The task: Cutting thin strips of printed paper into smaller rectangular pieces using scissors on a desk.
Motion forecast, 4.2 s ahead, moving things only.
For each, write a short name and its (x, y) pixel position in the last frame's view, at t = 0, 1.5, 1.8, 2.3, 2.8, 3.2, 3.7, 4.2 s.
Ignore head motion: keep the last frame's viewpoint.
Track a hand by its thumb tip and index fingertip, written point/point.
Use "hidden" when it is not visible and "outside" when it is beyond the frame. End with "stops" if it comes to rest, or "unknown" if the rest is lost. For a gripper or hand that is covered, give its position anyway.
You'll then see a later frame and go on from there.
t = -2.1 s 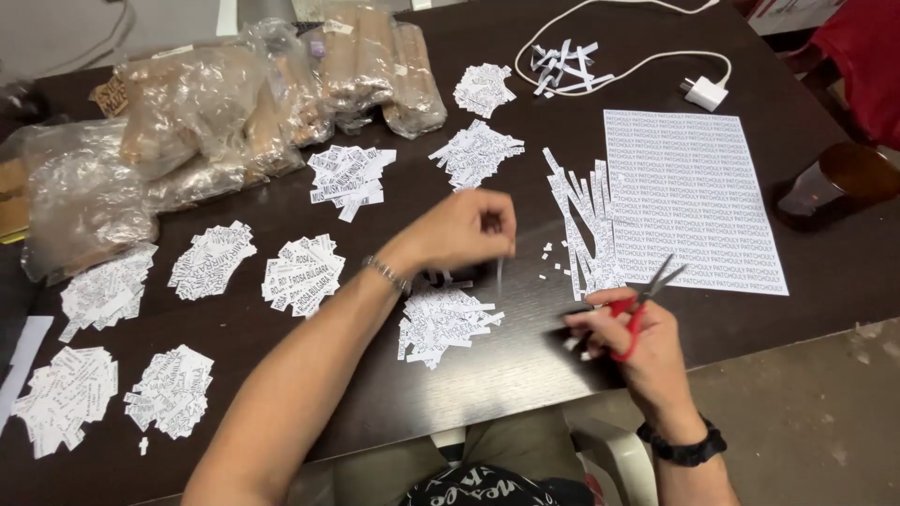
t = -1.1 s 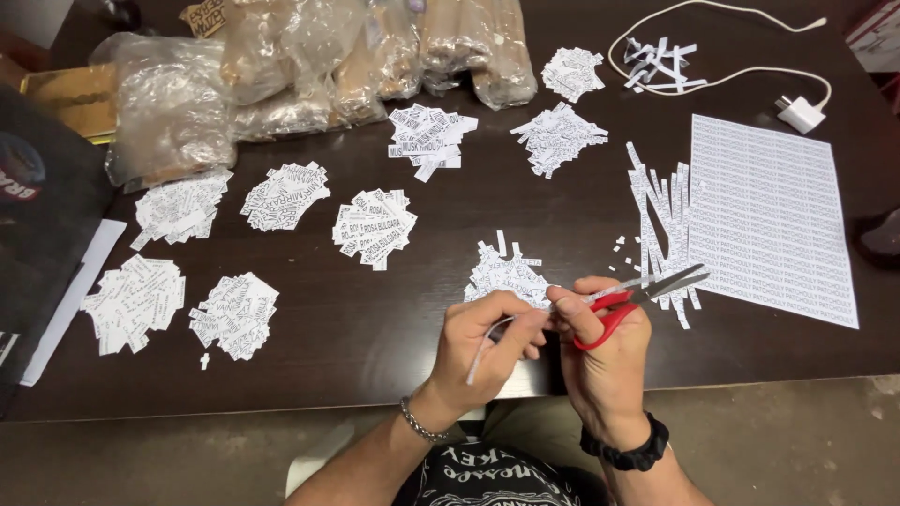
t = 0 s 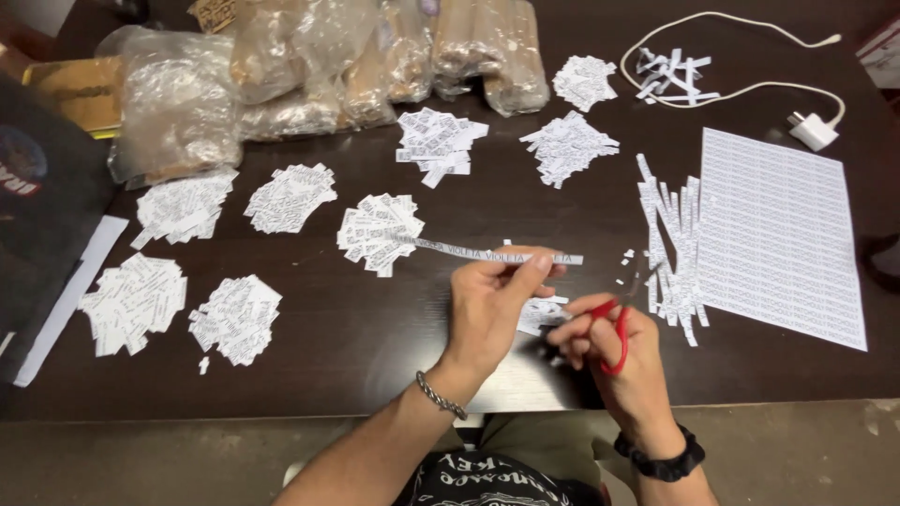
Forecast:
red-handled scissors: (623, 309) (598, 331) (541, 350) (590, 327) (550, 342) (512, 358) (557, 338) (601, 322)
printed VIOLETA paper strip: (485, 254) (503, 272) (485, 311) (456, 320) (431, 305) (468, 318) (446, 319) (493, 320)
left hand: (547, 258)/(558, 259) (533, 271)/(540, 272) (524, 308)/(530, 314) (511, 322)/(523, 315) (467, 300)/(476, 302) (499, 312)/(508, 326) (506, 315)/(517, 309) (494, 323)/(506, 317)
right hand: (588, 316)/(569, 312) (568, 355)/(550, 351) (506, 389)/(504, 387) (527, 336)/(522, 334) (516, 364)/(504, 363) (477, 394)/(473, 396) (515, 348)/(509, 345) (540, 324)/(551, 308)

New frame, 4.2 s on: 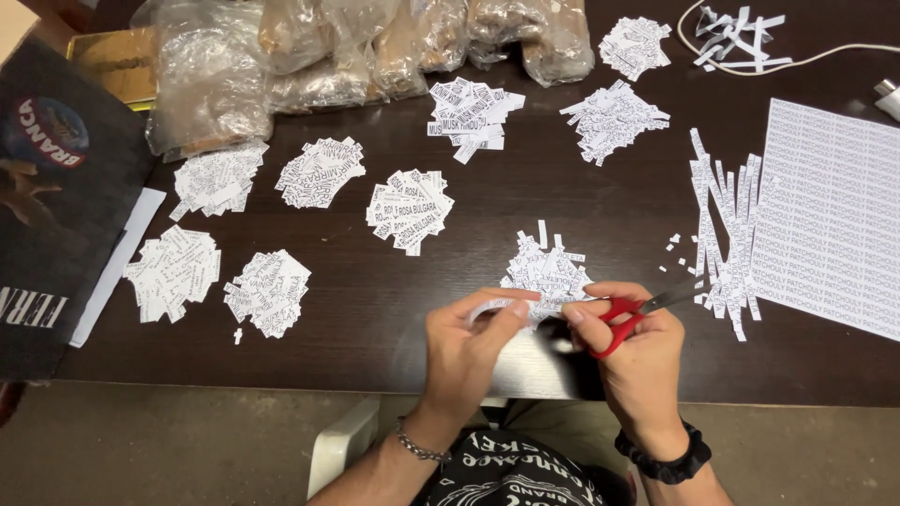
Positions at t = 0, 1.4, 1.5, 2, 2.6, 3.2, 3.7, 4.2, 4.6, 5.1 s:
red-handled scissors: (640, 311) (633, 319) (629, 321) (565, 353) (551, 350) (645, 322) (685, 318) (744, 302) (690, 310) (698, 312)
printed VIOLETA paper strip: (523, 304) (521, 322) (517, 322) (513, 297) (536, 312) (548, 327) (600, 328) (669, 273) (711, 258) (688, 251)
left hand: (524, 306)/(537, 301) (549, 324)/(559, 314) (546, 325)/(553, 335) (511, 300)/(526, 298) (541, 312)/(555, 322) (555, 352)/(542, 366) (600, 350)/(581, 360) (667, 280)/(674, 280) (711, 261)/(713, 270) (694, 260)/(694, 259)
right hand: (573, 309)/(586, 293) (561, 321)/(574, 304) (560, 322)/(564, 322) (532, 400)/(521, 376) (514, 383)/(518, 394) (570, 332)/(571, 319) (614, 321)/(633, 297) (682, 299)/(685, 290) (650, 331)/(644, 321) (657, 335)/(648, 325)

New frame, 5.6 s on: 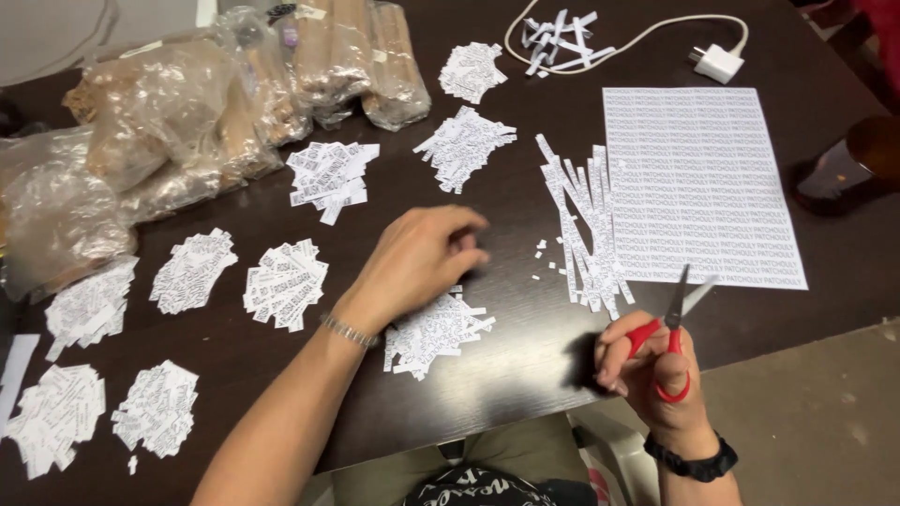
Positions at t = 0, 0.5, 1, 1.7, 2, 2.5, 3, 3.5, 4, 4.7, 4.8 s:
red-handled scissors: (671, 326) (727, 340) (634, 302) (536, 325) (445, 441) (432, 479) (445, 471) (455, 489) (594, 359) (456, 414) (463, 401)
printed VIOLETA paper strip: hidden (597, 275) (583, 289) (378, 436) (325, 455) (375, 438) (394, 420) (338, 422) (291, 445) (331, 398) (351, 391)
left hand: (492, 258)/(492, 228) (558, 291)/(569, 306) (582, 353)/(588, 347) (322, 469)/(342, 468) (299, 457)/(283, 454) (350, 492)/(397, 454) (381, 478)/(432, 471) (369, 412)/(383, 479) (338, 399)/(377, 426) (354, 381)/(388, 384) (372, 375)/(395, 388)
right hand: (678, 364)/(604, 341) (729, 367)/(657, 339) (585, 306)/(566, 299) (474, 344)/(482, 313) (381, 461)/(395, 451) (376, 445)/(381, 446) (404, 427)/(406, 418) (427, 437)/(416, 439) (520, 320)/(542, 326) (421, 472)/(427, 445) (426, 455)/(436, 428)

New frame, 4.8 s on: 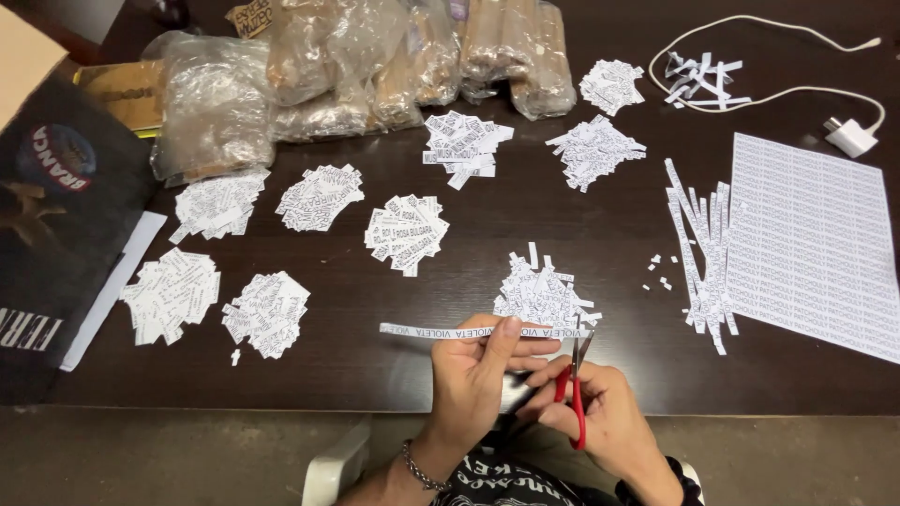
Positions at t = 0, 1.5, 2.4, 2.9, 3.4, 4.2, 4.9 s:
red-handled scissors: (574, 372) (642, 358) (612, 357) (576, 342) (623, 316) (543, 347) (621, 322)
printed VIOLETA paper strip: (485, 332) (568, 301) (569, 301) (523, 301) (498, 308) (498, 305) (494, 322)
left hand: (514, 321)/(524, 341) (611, 293)/(613, 317) (616, 295)/(625, 326) (566, 292)/(574, 309) (553, 305)/(559, 308) (529, 300)/(537, 305) (542, 320)/(549, 321)
right hand: (536, 411)/(534, 393) (597, 385)/(597, 374) (569, 393)/(573, 376) (533, 374)/(540, 372) (557, 318)/(557, 320) (510, 389)/(514, 384) (551, 327)/(550, 329)

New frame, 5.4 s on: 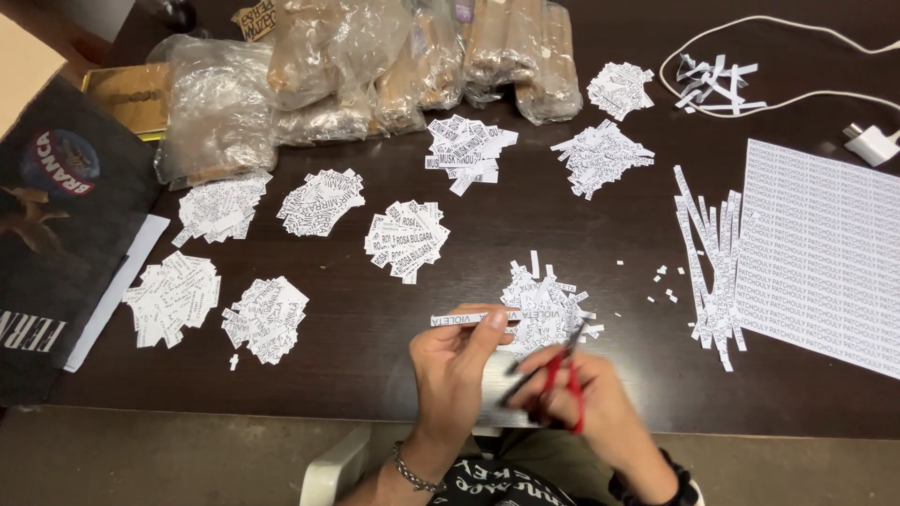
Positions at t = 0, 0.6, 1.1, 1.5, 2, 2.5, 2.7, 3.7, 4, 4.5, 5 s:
red-handled scissors: (565, 358) (545, 362) (618, 340) (573, 359) (554, 366) (611, 350) (625, 344) (628, 347) (644, 348) (660, 371) (682, 371)
printed VIOLETA paper strip: (485, 318) (500, 329) (515, 339) (508, 314) (535, 327) (523, 334) (537, 343) (537, 344) (564, 335) (668, 318) (700, 329)
left hand: (502, 316)/(514, 320) (527, 324)/(541, 343) (535, 339)/(545, 339) (506, 316)/(514, 321) (536, 330)/(544, 339) (528, 331)/(521, 334) (531, 332)/(531, 325) (561, 353)/(562, 339) (566, 337)/(570, 342) (676, 319)/(684, 318) (714, 330)/(720, 355)
right hand: (546, 399)/(518, 378) (511, 393)/(502, 395) (556, 341)/(556, 342) (555, 396)/(528, 380) (518, 408)/(517, 399) (570, 363)/(560, 364) (565, 350)/(558, 350) (567, 348)/(583, 326) (581, 344)/(599, 325) (614, 399)/(615, 384) (639, 393)/(641, 386)

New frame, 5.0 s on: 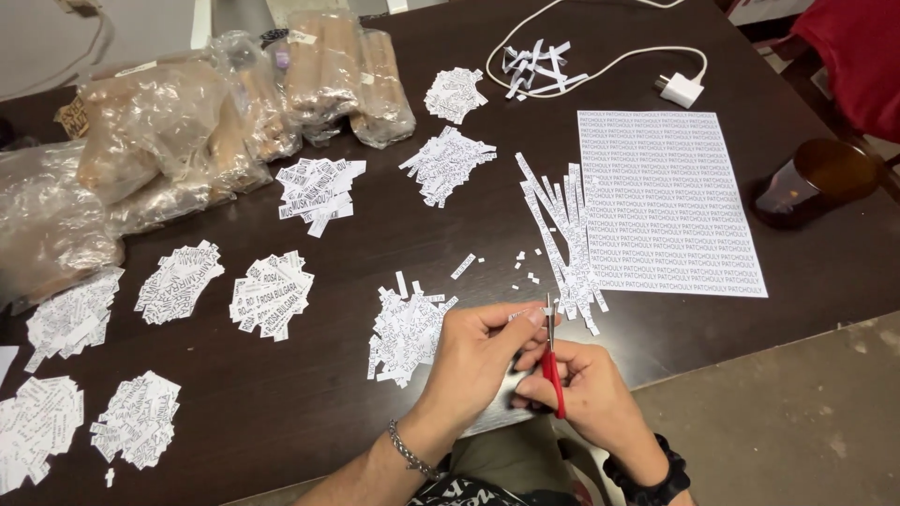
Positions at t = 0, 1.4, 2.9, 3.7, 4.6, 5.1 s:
red-handled scissors: (550, 351) (634, 326) (662, 278) (641, 246) (511, 291) (552, 290)
printed VIOLETA paper strip: hidden hidden (551, 218) (549, 240) (456, 357) (395, 333)
left hand: (541, 311)/(555, 333) (439, 344)/(434, 330) (549, 236)/(560, 206) (532, 248)/(543, 238) (434, 434)/(409, 315) (469, 297)/(481, 292)
right hand: (515, 384)/(519, 376) (616, 347)/(579, 341) (599, 270)/(609, 260) (574, 245)/(592, 227) (451, 292)/(470, 281) (485, 285)/(507, 278)

